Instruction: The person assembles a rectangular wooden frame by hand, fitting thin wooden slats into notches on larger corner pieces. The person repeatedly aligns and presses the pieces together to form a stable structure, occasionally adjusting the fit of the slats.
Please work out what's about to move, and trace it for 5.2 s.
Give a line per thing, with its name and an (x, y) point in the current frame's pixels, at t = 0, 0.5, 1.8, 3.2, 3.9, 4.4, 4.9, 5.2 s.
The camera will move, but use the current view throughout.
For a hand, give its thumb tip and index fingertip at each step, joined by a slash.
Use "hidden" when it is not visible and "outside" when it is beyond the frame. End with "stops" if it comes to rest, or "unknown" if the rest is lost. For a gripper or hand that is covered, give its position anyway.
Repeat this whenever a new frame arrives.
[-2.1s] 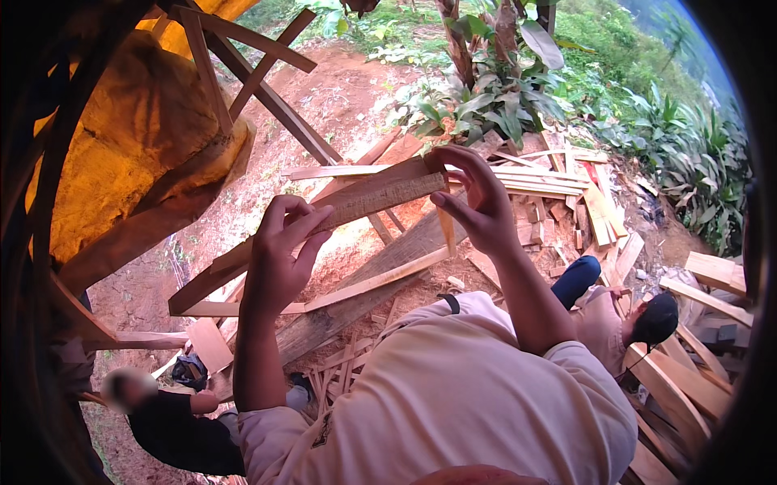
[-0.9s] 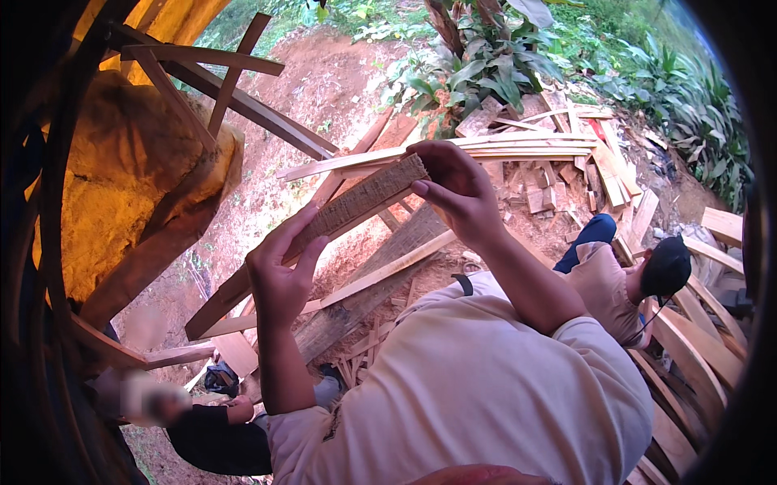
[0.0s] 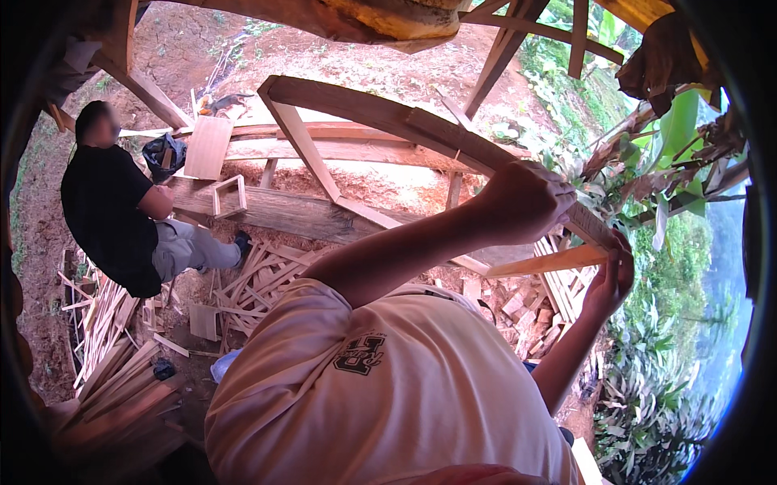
wooden frame with curved top rail: (459, 143) (460, 141) (459, 152) (398, 108) (414, 121) (463, 141) (458, 149) (448, 155)
left hand: (558, 217)/(568, 197) (508, 181)/(525, 132) (457, 153)/(462, 122) (420, 117)/(390, 110) (399, 128)/(398, 97) (428, 148)/(430, 109) (457, 163)/(458, 122) (448, 167)/(452, 141)
right hand: (615, 252)/(611, 242) (617, 252)/(614, 242) (619, 260)/(617, 245) (385, 272)/(390, 273) (351, 231)/(352, 230) (418, 256)/(420, 249) (503, 145)/(505, 142) (489, 152)/(486, 149)

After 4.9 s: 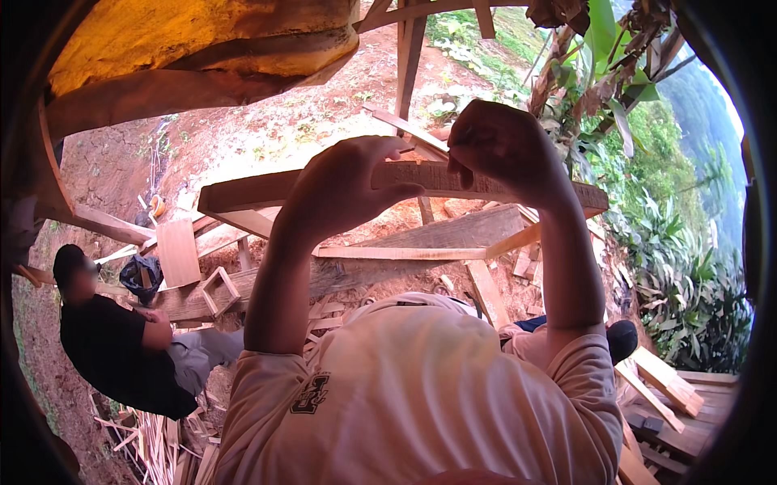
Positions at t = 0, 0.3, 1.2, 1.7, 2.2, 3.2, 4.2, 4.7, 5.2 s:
left hand: (420, 192)/(402, 147) (412, 197)/(405, 168) (425, 202)/(407, 174) (429, 194)/(410, 169) (428, 195)/(409, 165) (427, 196)/(412, 166) (423, 196)/(416, 164) (423, 195)/(408, 168) (425, 195)/(406, 170)
right hand: (457, 157)/(458, 152) (445, 165)/(442, 163) (438, 168)/(435, 166) (431, 164)/(433, 161) (428, 165)/(429, 162) (430, 166)/(432, 162) (426, 163)/(431, 161) stops

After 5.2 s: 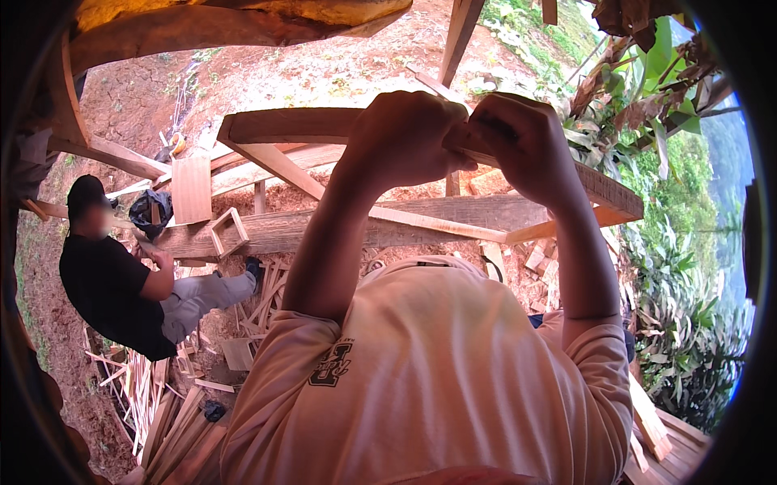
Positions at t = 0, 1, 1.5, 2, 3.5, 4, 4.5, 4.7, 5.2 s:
wooden frame with curved top rail: (459, 138) (455, 134) (451, 134) (454, 134) (455, 136) (453, 136) (452, 134) (452, 132) (447, 127)
left hand: (465, 162)/(450, 133) (456, 152)/(450, 140) (460, 153)/(465, 140) (457, 144)/(468, 133) (456, 149)/(471, 134) (457, 148)/(470, 134) (461, 144)/(473, 130) (460, 142)/(472, 130) (458, 143)/(467, 127)
right hand: (475, 125)/(485, 127) (481, 131)/(484, 133) (481, 141)/(480, 138) (492, 137)/(491, 137) (490, 137)/(490, 137) (478, 146)/(480, 146) (491, 139)/(490, 138) (489, 137)/(488, 136) (486, 152)/(488, 151)

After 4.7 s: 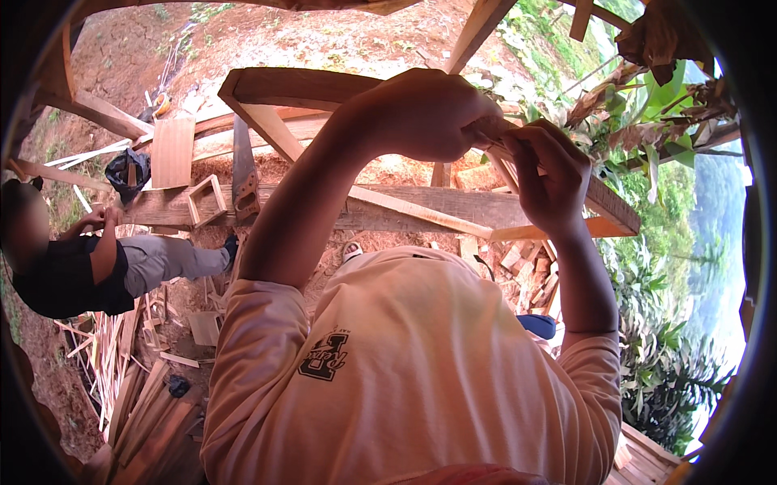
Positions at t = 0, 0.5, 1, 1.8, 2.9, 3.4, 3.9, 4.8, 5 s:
wooden frame with curved top rail: (474, 125) (470, 119) (468, 118) (460, 124) (512, 154) (488, 120) (470, 105) (468, 85) (469, 86)
left hand: (479, 136)/(491, 127) (477, 136)/(486, 123) (470, 133)/(479, 126) (478, 145)/(493, 136) (454, 143)/(484, 113) (399, 90)/(412, 68) (404, 96)/(411, 54) (386, 90)/(409, 50) (387, 90)/(410, 51)
right hand: (513, 137)/(512, 136) (509, 151)/(512, 152) (517, 135)/(513, 133) (516, 149)/(518, 147) (486, 233)/(502, 236) (510, 274)/(510, 280) (530, 261)/(527, 265) (521, 274)/(520, 280) (523, 276)/(522, 280)

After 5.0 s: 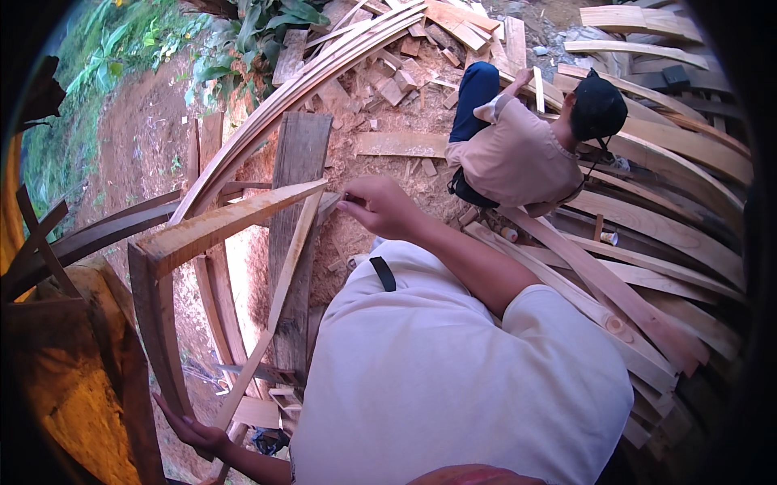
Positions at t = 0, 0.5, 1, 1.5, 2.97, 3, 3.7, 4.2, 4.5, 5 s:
wooden frame with curved top rail: (153, 313) (159, 320) (164, 324) (167, 314) (170, 337) (170, 337) (171, 340) (169, 345) (170, 343) (181, 363)
left hand: (182, 417)/(156, 396) (184, 420)/(170, 414) (187, 421)/(185, 423) (190, 419)/(190, 420) (187, 402)/(175, 396) (188, 403)/(177, 396) (193, 415)/(195, 410) (198, 425)/(192, 408) (213, 407)/(216, 412) (203, 371)/(167, 365)
right hand: (342, 209)/(352, 204) (339, 203)/(350, 200) (333, 196)/(344, 193) (329, 201)/(339, 196) (214, 349)/(201, 342) (215, 349)/(202, 342) (218, 352)/(208, 344) (215, 353)/(179, 357) (218, 350)/(211, 344) (225, 329)/(233, 327)

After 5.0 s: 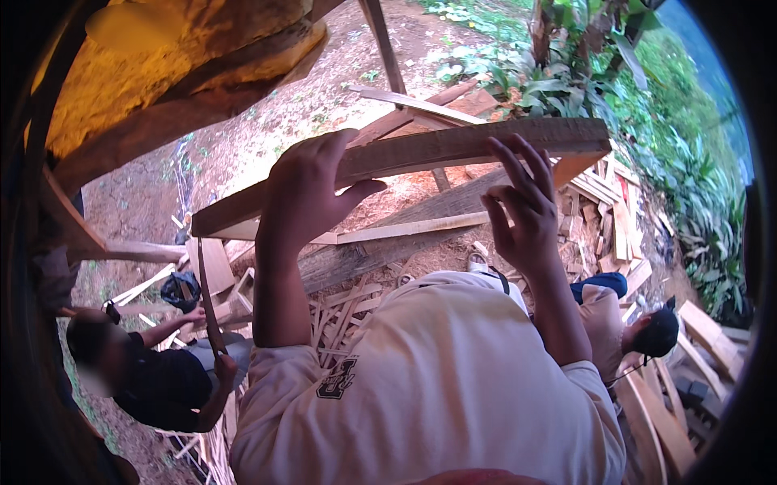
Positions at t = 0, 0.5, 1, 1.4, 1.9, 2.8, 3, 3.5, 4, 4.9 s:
wooden frame with curved top rail: (388, 155) (363, 161) (359, 157) (358, 157) (357, 160) (362, 163) (363, 163) (369, 155) (367, 165) (348, 168)
left hand: (377, 186)/(354, 137) (386, 179)/(351, 151) (370, 173)/(351, 162) (365, 168)/(352, 158) (369, 169)/(356, 160) (364, 174)/(351, 163) (364, 173)/(350, 163) (360, 175)/(344, 159) (385, 187)/(353, 147) (358, 193)/(335, 161)
right hand: (492, 195)/(502, 202) (405, 165)/(407, 159) (389, 146)/(388, 145) (385, 143)/(390, 145) (398, 161)/(394, 158) (384, 153)/(388, 151) (384, 149)/(391, 149) (399, 240)/(403, 236) (563, 178)/(547, 174) (517, 132)/(511, 102)

